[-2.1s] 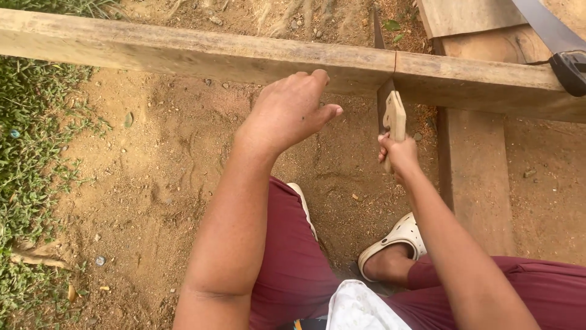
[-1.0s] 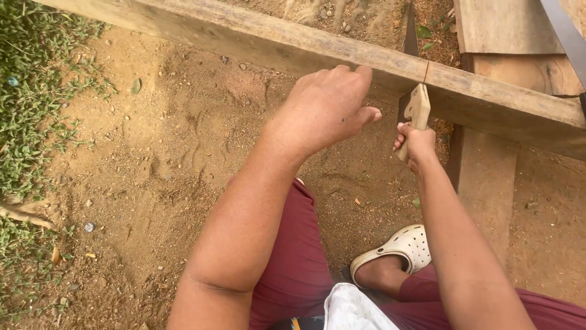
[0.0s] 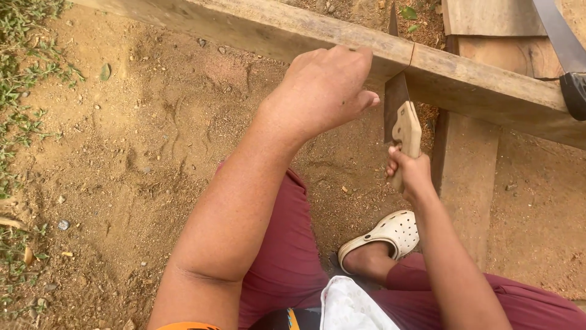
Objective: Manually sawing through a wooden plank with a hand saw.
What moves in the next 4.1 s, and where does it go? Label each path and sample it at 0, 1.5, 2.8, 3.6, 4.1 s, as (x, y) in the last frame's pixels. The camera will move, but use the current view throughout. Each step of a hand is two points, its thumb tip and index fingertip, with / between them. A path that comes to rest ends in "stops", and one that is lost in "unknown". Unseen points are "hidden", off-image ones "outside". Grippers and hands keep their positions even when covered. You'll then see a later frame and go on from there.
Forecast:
hand saw with wooden handle: (401, 110) (398, 133) (383, 182) (388, 162) (390, 61)
left hand: (374, 98)/(355, 71) (373, 104)/(355, 76) (389, 164)/(371, 137) (387, 214)/(376, 215) (388, 95)/(380, 98)
right hand: (390, 150)/(393, 151) (389, 170)/(389, 175) (367, 232)/(371, 240) (559, 165)/(562, 146) (509, 162)/(517, 142)

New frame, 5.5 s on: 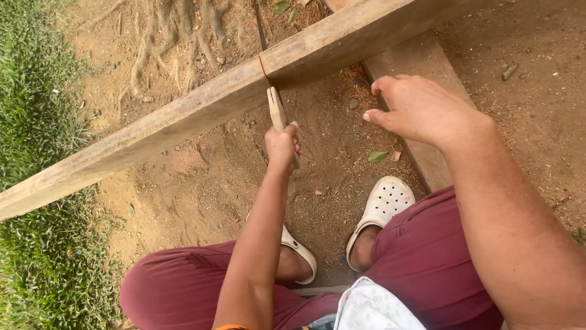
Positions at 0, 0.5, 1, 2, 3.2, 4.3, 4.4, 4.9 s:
hand saw with wooden handle: (273, 95) (295, 160) (271, 83) (267, 86) stops
left hand: (296, 125)/(297, 130) (319, 204)/(315, 211) (289, 111)/(289, 115) (285, 115)/(287, 118) (239, 120)/(278, 121) (252, 131)/(257, 137) (251, 129)/(258, 135) (295, 147)/(299, 137)

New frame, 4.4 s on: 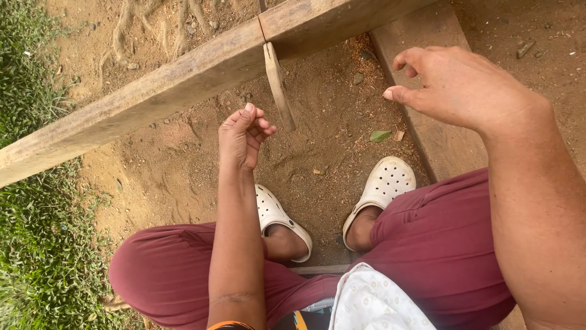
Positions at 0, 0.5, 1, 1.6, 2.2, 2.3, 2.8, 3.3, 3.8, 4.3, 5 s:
hand saw with wooden handle: (270, 54) (270, 54) (270, 54) (270, 54) (270, 54) (270, 54) (280, 59) (276, 71) (267, 80) (288, 156) (277, 154)
left hand: (251, 106)/(259, 113) (303, 125)/(308, 114) (324, 133)/(332, 135) (392, 200)/(405, 202) (374, 191)/(378, 199) (371, 184)/(377, 192) (306, 96)/(290, 106) (305, 100)/(303, 106) (294, 113)/(294, 121) (315, 194)/(313, 201) (309, 193)/(306, 192)
right hand: (390, 95)/(405, 62) (395, 94)/(408, 63) (399, 94)/(414, 63) (412, 73)/(398, 86) (417, 72)/(399, 90) (417, 67)/(401, 92) (425, 31)/(394, 60) (400, 65)/(409, 57) (381, 92)/(390, 63) (380, 87)/(392, 59) (369, 101)/(376, 77)

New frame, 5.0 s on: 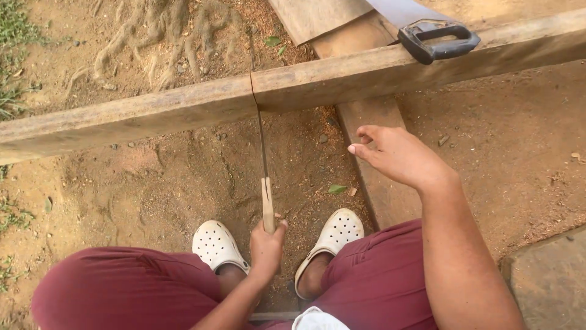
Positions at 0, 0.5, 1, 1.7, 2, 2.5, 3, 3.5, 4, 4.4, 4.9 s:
hand saw with wooden handle: (266, 180) (253, 120) (251, 118) (259, 122) (268, 165) (260, 116) (257, 123) (266, 188) (261, 171) (251, 111) (265, 147)
left hand: (284, 222)/(281, 221) (273, 148)/(272, 153) (273, 148)/(273, 153) (278, 150)/(277, 155) (287, 201)/(283, 208) (280, 143)/(279, 149) (283, 151)/(281, 159) (290, 224)/(284, 230) (281, 212)/(275, 218) (270, 144)/(269, 144) (285, 186)/(280, 192)
right hand: (353, 150)/(359, 133) (353, 150)/(365, 135) (355, 148)/(365, 133) (357, 149)/(367, 135) (359, 151)/(370, 134) (360, 153)/(373, 136) (359, 153)/(371, 136) (359, 153)/(373, 135) (358, 154)/(368, 134) (357, 156)/(367, 136) (363, 157)/(374, 136)

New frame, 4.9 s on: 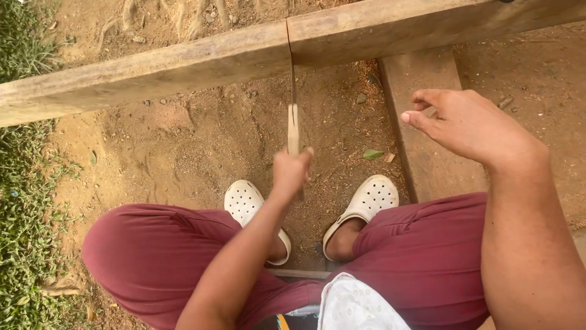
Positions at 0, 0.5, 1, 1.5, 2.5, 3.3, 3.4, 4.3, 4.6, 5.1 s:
hand saw with wooden handle: (293, 108) (298, 143) (291, 108) (291, 78) (293, 125) (291, 133) (296, 114) (306, 174) (310, 141) (313, 160)
left hand: (312, 153)/(307, 159) (316, 187)/(311, 193) (310, 152)/(308, 158) (312, 116)/(309, 118) (316, 169)/(309, 174) (129, 141)/(143, 122) (147, 150)/(155, 139) (117, 148)/(113, 141) (123, 144)/(121, 143) (116, 152)/(113, 144)
right hand: (407, 118)/(419, 95) (416, 113)/(428, 92) (412, 116)/(424, 95) (412, 116)/(421, 100) (404, 131)/(414, 115) (297, 162)/(303, 165) (302, 134)/(306, 141) (290, 143)/(293, 146) (303, 151)/(309, 156) (285, 113)/(289, 121)

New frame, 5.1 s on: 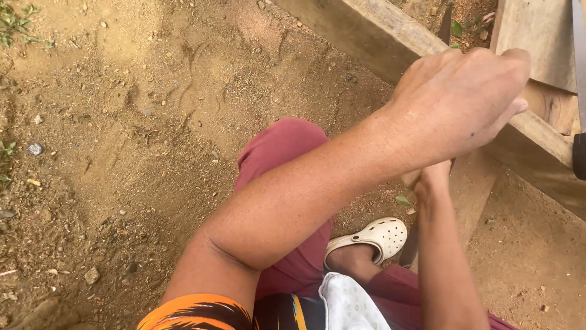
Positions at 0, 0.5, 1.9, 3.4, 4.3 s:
hand saw with wooden handle: (411, 179) (404, 186) (412, 177) (407, 177) (431, 132)
left hand: (532, 101)/(506, 79) (529, 91)/(502, 72) (500, 117)/(479, 95) (504, 138)/(479, 113) (476, 150)/(463, 122)
right hand: (431, 131)/(416, 135) (390, 218)/(388, 221) (396, 204)/(393, 206) (387, 203)/(384, 207) (407, 154)/(403, 156)

